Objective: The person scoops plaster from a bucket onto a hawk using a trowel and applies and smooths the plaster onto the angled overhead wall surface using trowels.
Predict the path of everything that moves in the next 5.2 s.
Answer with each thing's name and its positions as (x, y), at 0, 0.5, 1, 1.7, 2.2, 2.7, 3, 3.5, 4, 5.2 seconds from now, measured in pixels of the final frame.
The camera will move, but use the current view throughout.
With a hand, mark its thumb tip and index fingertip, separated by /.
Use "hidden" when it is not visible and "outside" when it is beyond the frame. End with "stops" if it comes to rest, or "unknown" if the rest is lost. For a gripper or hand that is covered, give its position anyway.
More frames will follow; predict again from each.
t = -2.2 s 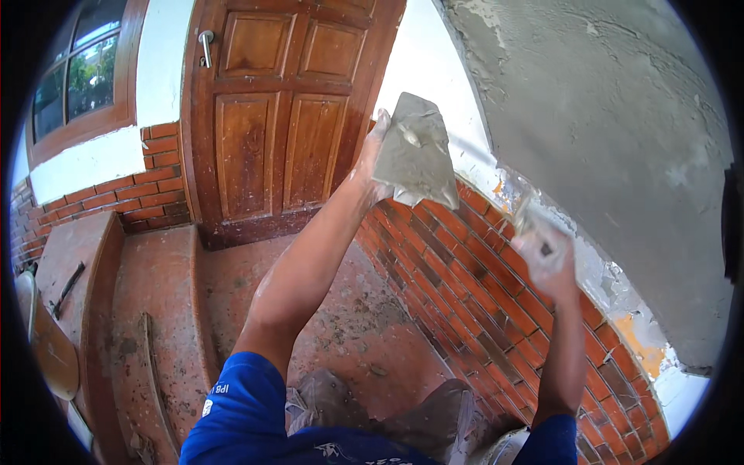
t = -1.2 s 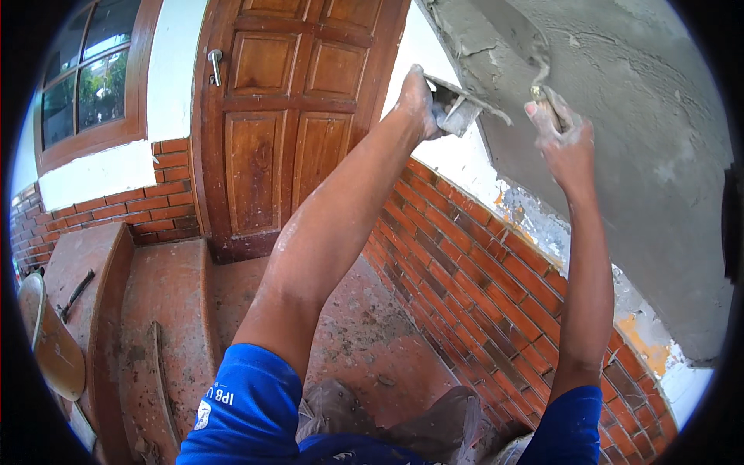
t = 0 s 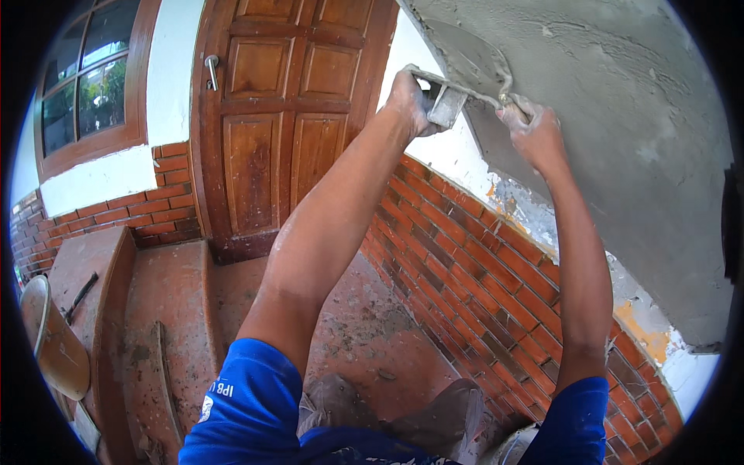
rectangular plastering float: (453, 93) (403, 147) (370, 98) (410, 78) (412, 105) (443, 132) (407, 219) (373, 181) (340, 98) (371, 1)
pointed trowel with wooden handle: (484, 65) (451, 195) (438, 26) (464, 33) (490, 56) (540, 67) (448, 177) (427, 244) outside (442, 348)
left hand: (422, 67)/(450, 81) (374, 118)/(419, 127) (331, 60)/(376, 61) (386, 46)/(410, 50) (384, 75)/(410, 80) (414, 98)/(443, 103) (396, 169)/(428, 170) (341, 155)/(374, 153) (297, 62)/(340, 63) outside
right hand: (503, 111)/(521, 104) (488, 252)/(493, 224) (444, 76)/(458, 67) (466, 80)/(483, 68) (487, 110)/(500, 100) (543, 134)/(556, 122) (502, 207)/(480, 221) (466, 278)/(472, 255) (423, 35)/(433, 28) (437, 378)/(435, 380)

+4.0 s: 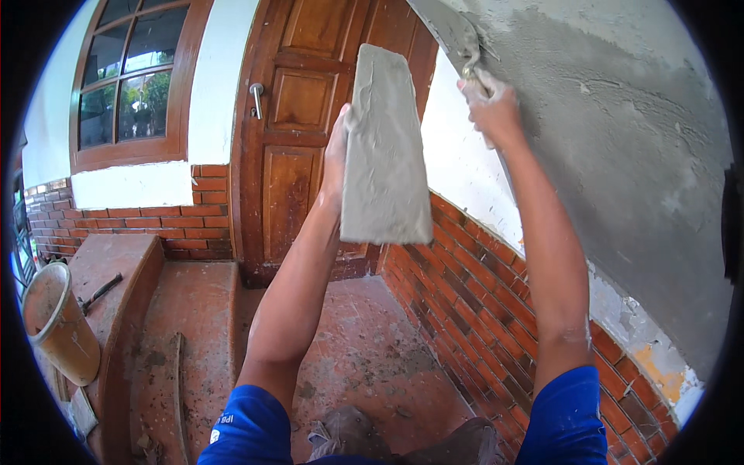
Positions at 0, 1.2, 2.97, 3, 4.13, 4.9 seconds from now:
rectangular plastering float: (386, 145) (414, 46) (593, 240) (569, 228) (526, 188) (591, 341)
pointed trowel with wooden handle: (460, 37) (470, 389) (463, 410) (462, 405) (469, 408) (542, 439)
left hand: (345, 106)/(387, 109) (401, 17)/(397, 10) (598, 275)/(588, 257) (575, 258)/(563, 243) (516, 187)/(519, 201) (582, 330)/(583, 325)
right hand: (464, 84)/(474, 76) (454, 418)/(452, 420) (440, 432)/(443, 431) (442, 432)/(444, 431) (448, 442)/(453, 438) outside

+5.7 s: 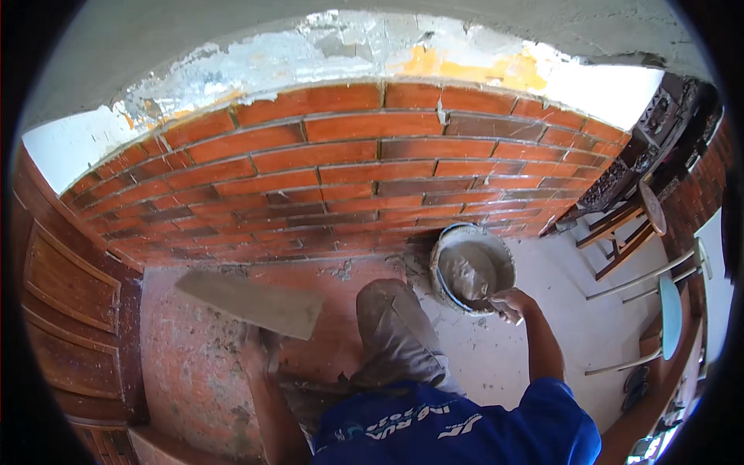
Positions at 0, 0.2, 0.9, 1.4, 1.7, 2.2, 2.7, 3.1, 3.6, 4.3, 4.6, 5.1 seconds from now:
rectangular plastering float: (253, 302) (302, 273) (448, 238) (445, 243) (384, 222) (162, 110) (151, 80) (116, 57) hidden (163, 71) (110, 29) (210, 56)
pointed trowel with wooden handle: (471, 285) (484, 277) (495, 244) (512, 224) (496, 267) (451, 274) (495, 318) stops
left hand: (252, 319)/(254, 304) (295, 290)/(292, 275) (466, 253)/(463, 244) (453, 259)/(448, 248) (410, 235)/(402, 223) (174, 106)/(174, 105) (143, 79)/(156, 80) (108, 59)/(124, 64) unknown
right hand: (491, 301)/(493, 309) (500, 300)/(499, 309) (529, 294)/(528, 279) (531, 283)/(529, 272) (506, 287)/(514, 285) (443, 276)/(442, 262) (244, 209)/(230, 183) (160, 69)/(146, 57) unknown

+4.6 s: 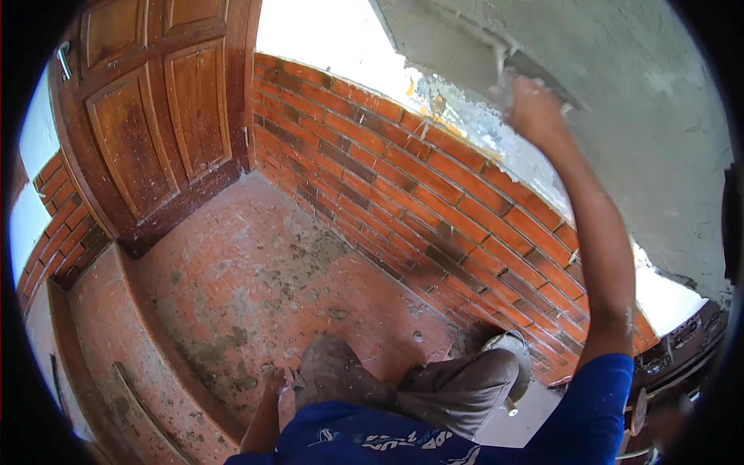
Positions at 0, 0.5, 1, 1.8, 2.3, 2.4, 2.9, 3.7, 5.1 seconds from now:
rectangular plastering float: (500, 53) (512, 128) (568, 82) (503, 74) (444, 69) (413, 45) (570, 101) (588, 146) (455, 303)
left hand: (278, 367)/(282, 369) (275, 384)/(277, 382) (279, 381)/(278, 377) (270, 392)/(274, 393) (266, 381)/(267, 380) (265, 371)/(264, 370) (256, 373)/(258, 375) (262, 361)/(265, 360) (449, 306)/(457, 313)
right hand: (508, 92)/(513, 85) (515, 153)/(527, 157) (556, 125)/(574, 121) (500, 112)/(518, 111) (436, 107)/(439, 119) (403, 86)/(407, 93) (531, 134)/(529, 138) (584, 175)/(592, 183) (455, 333)/(460, 321)

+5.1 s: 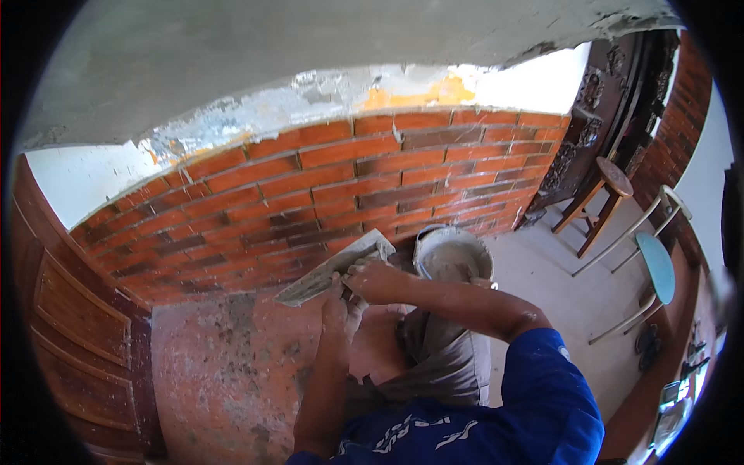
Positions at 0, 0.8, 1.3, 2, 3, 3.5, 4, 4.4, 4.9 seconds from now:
rectangular plastering float: (335, 267) (287, 334) (301, 324) (407, 251) (367, 227) (280, 101) (263, 72) (218, 26) hidden
pointed trowel with wooden handle: (471, 277) (479, 260) (451, 283) (475, 244) (464, 208) (478, 280) stops
left hand: (331, 275)/(347, 272) (293, 341)/(293, 335) (313, 329)/(310, 325) (413, 266)/(414, 253) (379, 235)/(373, 219) (289, 108)/(289, 102) (268, 68)/(275, 73) (204, 18)/(214, 24) unknown
right hand: (359, 289)/(355, 276) (491, 259)/(498, 254) (465, 286)/(475, 287) (504, 260)/(503, 267) (496, 244)/(492, 247) (466, 249)/(468, 235) (404, 287)/(401, 268) (403, 282)/(398, 266) (401, 280)/(397, 265)

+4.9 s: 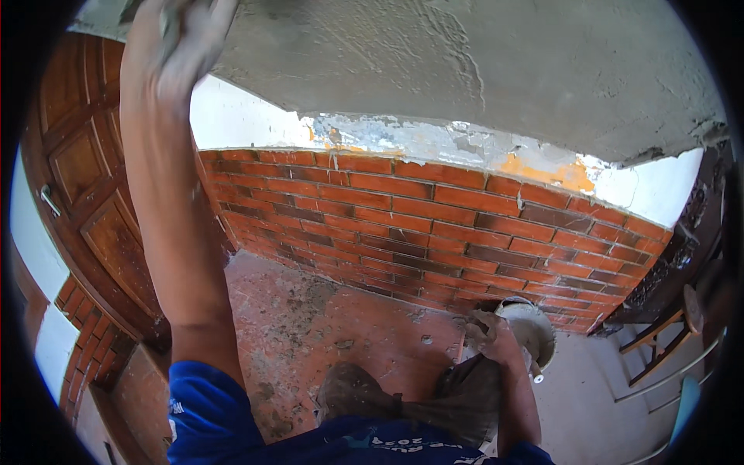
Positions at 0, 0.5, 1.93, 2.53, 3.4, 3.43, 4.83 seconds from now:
rectangular plastering float: (192, 14) (438, 144) (327, 151) (354, 105) (144, 183) (155, 200) (501, 314)
pointed trowel with wooden handle: (534, 366) (534, 366) (534, 366) (534, 366) (535, 358) (532, 354) (546, 317)
left hand: outside (441, 145)/(445, 145) (321, 156)/(328, 155) (350, 101)/(356, 103) (121, 182)/(131, 169) (134, 211)/(144, 198) (503, 332)/(508, 320)
right hand: (473, 328)/(476, 314) (471, 334)/(474, 323) (466, 328)/(468, 318) (472, 333)/(472, 324) (536, 353)/(545, 351) (532, 356)/(542, 357) (559, 364)/(569, 350)

